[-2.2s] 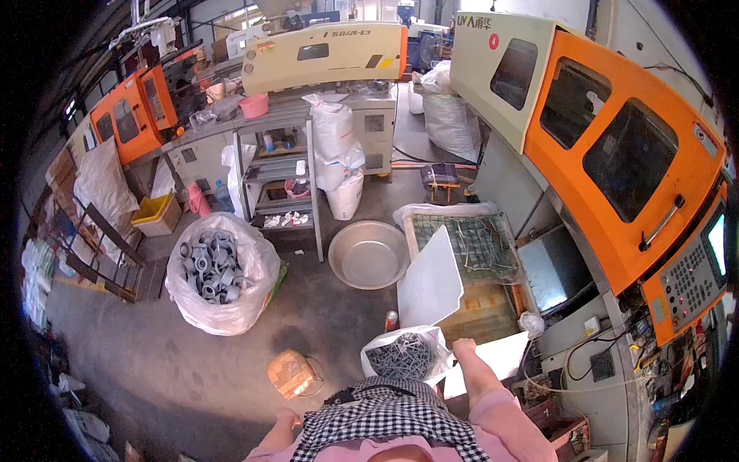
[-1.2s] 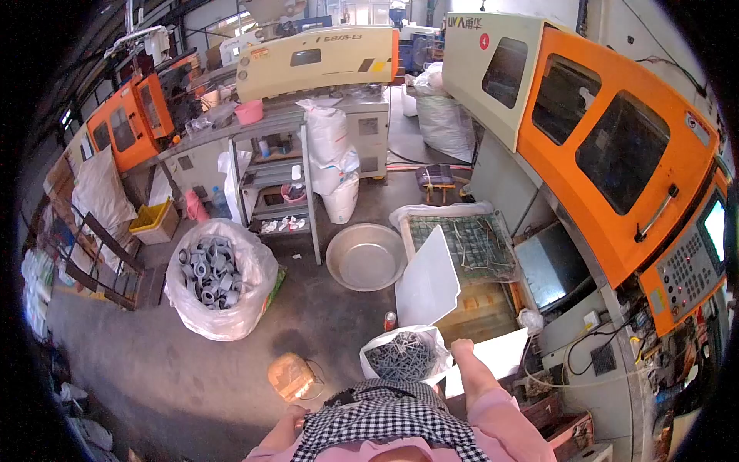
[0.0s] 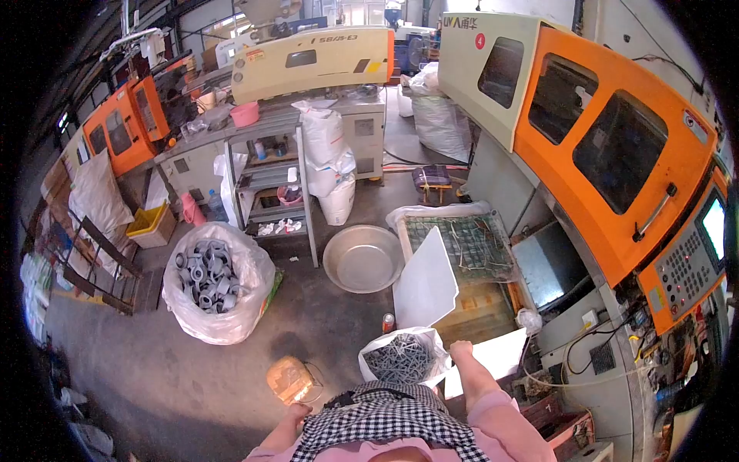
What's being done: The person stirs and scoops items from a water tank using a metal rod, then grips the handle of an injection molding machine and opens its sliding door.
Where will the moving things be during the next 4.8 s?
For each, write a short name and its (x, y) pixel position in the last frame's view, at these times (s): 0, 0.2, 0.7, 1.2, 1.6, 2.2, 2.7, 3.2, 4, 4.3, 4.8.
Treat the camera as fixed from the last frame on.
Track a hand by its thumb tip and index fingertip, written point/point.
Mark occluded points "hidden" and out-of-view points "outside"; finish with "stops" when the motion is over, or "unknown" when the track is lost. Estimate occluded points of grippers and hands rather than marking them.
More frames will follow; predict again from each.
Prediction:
long metal rod: hidden hidden hidden hidden hidden (505, 344) (528, 324) (528, 314) (529, 338) (523, 332) (507, 329)
gray plastic pipe fitting with sprue: hidden hidden hidden hidden hidden hidden hidden (521, 298) (519, 301) (510, 299) (492, 296)
left hand: (312, 409)/(308, 411) (312, 409)/(309, 411) (315, 402)/(313, 403) (313, 400)/(312, 402) (323, 395)/(324, 397) (364, 408)/(365, 408) (394, 389)/(395, 393) (388, 397)/(387, 399) (390, 389)/(390, 391) (383, 386)/(382, 388) (390, 397)/(389, 397)

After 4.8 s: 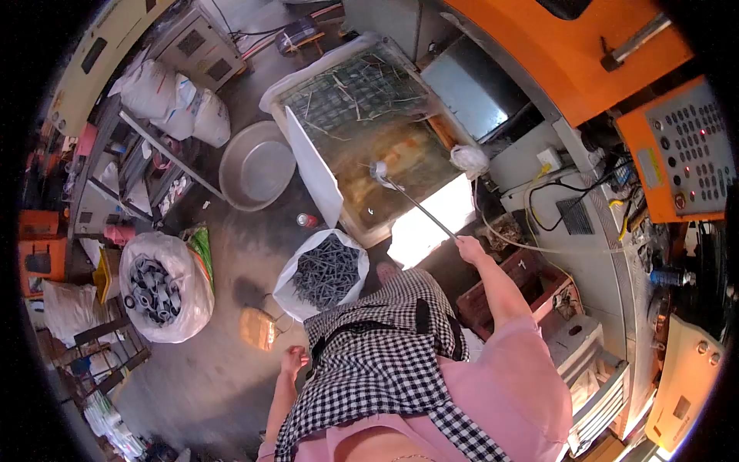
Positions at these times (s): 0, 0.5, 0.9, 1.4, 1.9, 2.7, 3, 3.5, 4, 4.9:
long metal rod: (420, 208) (395, 176) (409, 201) (403, 194) (409, 193) (392, 173) (391, 169) (392, 180) (391, 180) (381, 162)
gray plastic pipe fitting with sprue: (380, 172) (357, 157) (354, 156) (354, 158) (366, 165) (366, 143) (366, 137) (362, 133) (357, 132) hidden
left hand: (303, 350)/(303, 349) (299, 346)/(301, 346) (292, 336)/(293, 337) (295, 335)/(295, 336) (296, 331)/(297, 332) (298, 322)/(297, 322) (298, 326)/(297, 326) (296, 338)/(297, 341) (297, 338)/(297, 339) (300, 325)/(299, 325)
right hand: (456, 242)/(459, 239) (432, 214)/(434, 214) (457, 239)/(458, 235) (454, 228)/(457, 225) (449, 220)/(451, 224) (409, 213)/(407, 219) (410, 210)/(405, 217) (418, 228)/(418, 230) (419, 229)/(420, 228) (397, 191)/(399, 192)

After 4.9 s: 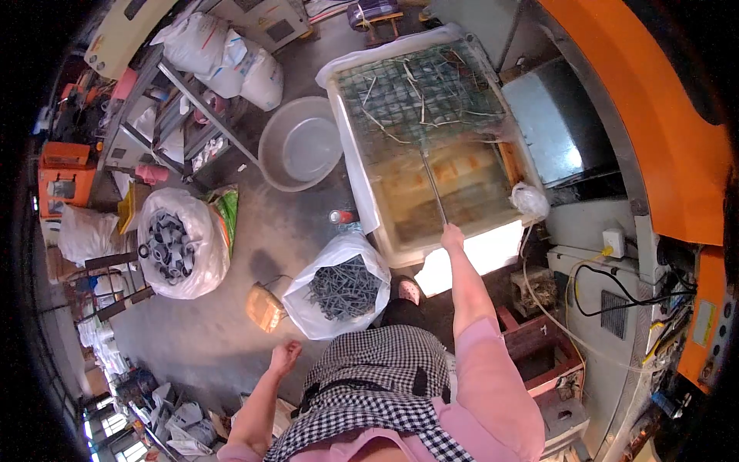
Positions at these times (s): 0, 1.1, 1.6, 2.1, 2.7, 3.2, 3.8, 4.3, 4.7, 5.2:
long metal rod: (434, 188) (437, 188) (437, 180) (438, 212) (419, 272) (401, 305) (424, 255) (438, 214) (445, 196) (443, 189)
left hand: (299, 349)/(298, 347) (297, 349)/(296, 346) (299, 346)/(298, 344) (298, 347)/(298, 345) (278, 369)/(280, 368) (277, 381)/(280, 381) (277, 378)/(279, 378) (296, 357)/(298, 356) (302, 350)/(302, 349) (305, 345)/(305, 345)
right hand: (443, 227)/(445, 228) (447, 233)/(449, 233) (443, 216)/(445, 217) (444, 272)/(447, 272) (421, 312)/(423, 316) (411, 332)/(412, 334) (441, 305)/(445, 303) (457, 272)/(462, 275) (461, 248)/(466, 251) (465, 231)/(468, 231)

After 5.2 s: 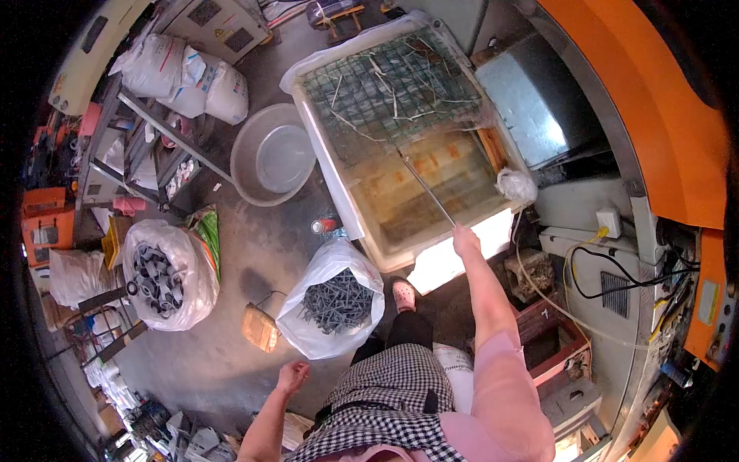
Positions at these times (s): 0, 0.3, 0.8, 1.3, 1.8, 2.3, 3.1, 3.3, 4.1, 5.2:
long metal rod: (426, 188) (423, 198) (437, 195) (426, 202) (431, 201) (416, 200) (434, 207) (435, 207) (421, 206) (419, 190)
left hand: (306, 368)/(307, 368) (307, 366)/(307, 364) (310, 364)/(310, 362) (308, 362)/(308, 362) (310, 359)/(309, 358) (312, 363)/(312, 362) (315, 365)/(316, 365) (315, 365)/(315, 365) (319, 363)/(319, 363) (325, 361)/(324, 361)
right hand: (455, 230)/(458, 229) (460, 241)/(463, 236) (466, 258)/(471, 250) (455, 264)/(458, 258) (455, 268)/(460, 261) (443, 254)/(445, 247) (461, 284)/(464, 276) (461, 283)/(464, 274) (455, 267)/(457, 262) (441, 237)/(443, 232)

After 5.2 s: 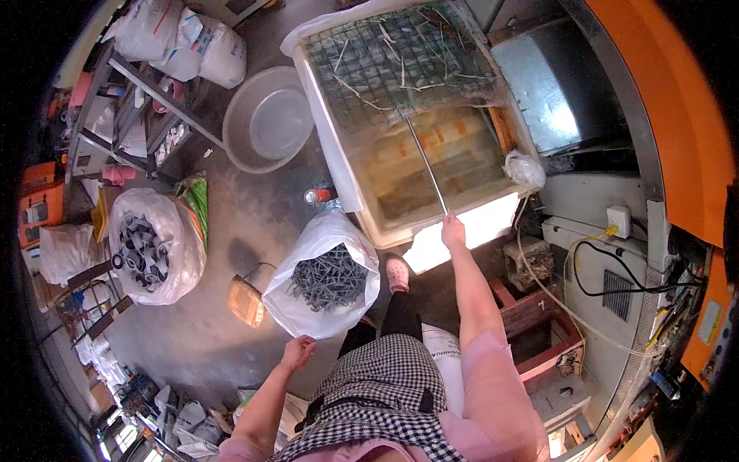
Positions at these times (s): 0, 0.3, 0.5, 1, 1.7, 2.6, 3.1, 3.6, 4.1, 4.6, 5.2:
long metal rod: (426, 164) (429, 160) (432, 159) (437, 156) (451, 151) (447, 168) (447, 170) (444, 152) (449, 161) (450, 171) (453, 144)
left hand: (314, 345)/(313, 344) (315, 343)/(314, 342) (315, 340)/(315, 338) (316, 339)/(316, 337) (320, 334)/(319, 330) (326, 329)/(325, 326) (326, 328)/(326, 325) (327, 329)/(326, 326) (322, 330)/(322, 327) (319, 330)/(319, 328) (327, 332)/(326, 328)
right hand: (446, 216)/(448, 211) (449, 205)/(453, 199) (448, 205)/(452, 201) (451, 199)/(457, 193) (461, 194)/(466, 188) (458, 227)/(461, 222) (455, 234)/(458, 230) (449, 199)/(452, 196) (451, 219)/(453, 217) (452, 235)/(453, 232) (453, 191)/(450, 191)

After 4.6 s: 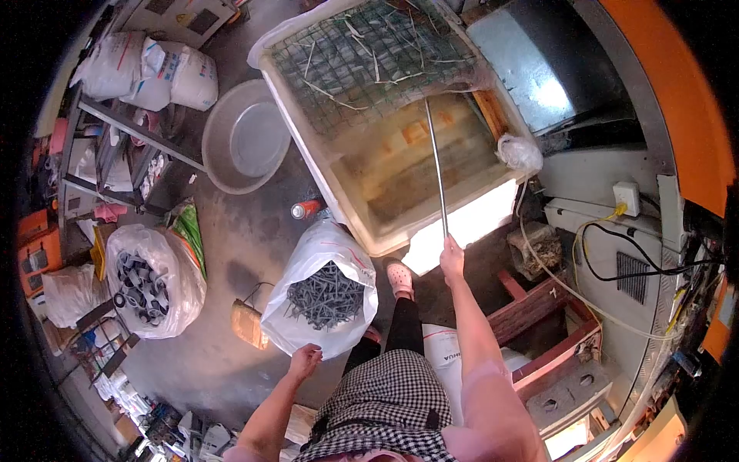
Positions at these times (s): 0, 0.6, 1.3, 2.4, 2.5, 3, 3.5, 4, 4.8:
long metal rod: (438, 166) (438, 136) (428, 173) (409, 145) (408, 140) (413, 151) (428, 173) (426, 168) (449, 139)
left hand: (320, 354)/(319, 351) (328, 355)/(326, 350) (314, 369)/(312, 366) (319, 362)/(316, 356) (319, 360)/(317, 355) (321, 356)/(319, 350) (317, 367)/(315, 363) (315, 369)/(313, 367) (325, 371)/(323, 367)
right hand: (448, 237)/(450, 233) (443, 188)/(441, 188) (447, 251)/(445, 248) (423, 192)/(425, 191) (423, 180)/(423, 177) (428, 203)/(427, 199) (442, 252)/(443, 246) (437, 238)/(437, 232) (455, 194)/(451, 196)

